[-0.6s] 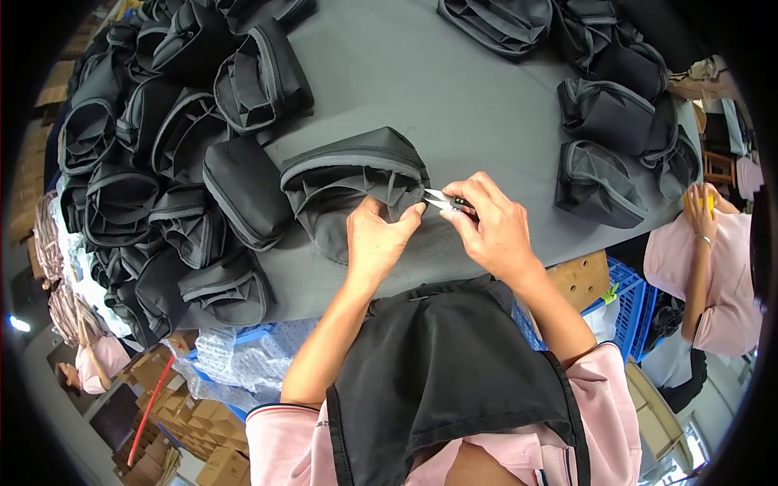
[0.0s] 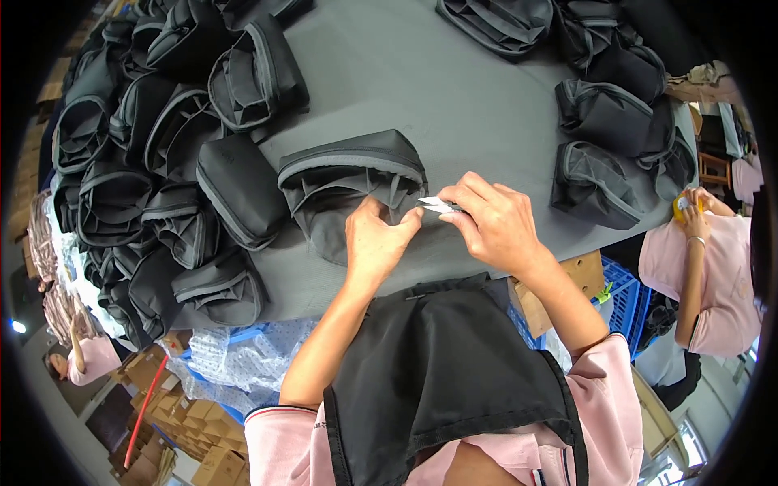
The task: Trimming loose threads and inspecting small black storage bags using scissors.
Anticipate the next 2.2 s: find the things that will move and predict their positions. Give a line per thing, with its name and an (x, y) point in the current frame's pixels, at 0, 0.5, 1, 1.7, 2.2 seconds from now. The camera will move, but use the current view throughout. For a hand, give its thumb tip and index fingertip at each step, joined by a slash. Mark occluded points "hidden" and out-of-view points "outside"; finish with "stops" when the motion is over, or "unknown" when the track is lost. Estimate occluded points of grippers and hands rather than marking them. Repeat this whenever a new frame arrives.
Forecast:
small thread snips: (444, 205) (450, 202) (449, 204) (453, 203) (412, 210)
left hand: (418, 210)/(402, 201) (419, 214)/(401, 204) (419, 215)/(399, 210) (411, 207)/(401, 211) (387, 213)/(375, 225)
right hand: (452, 216)/(451, 198) (457, 212)/(459, 198) (455, 212)/(453, 197) (457, 208)/(458, 195) (430, 209)/(418, 205)

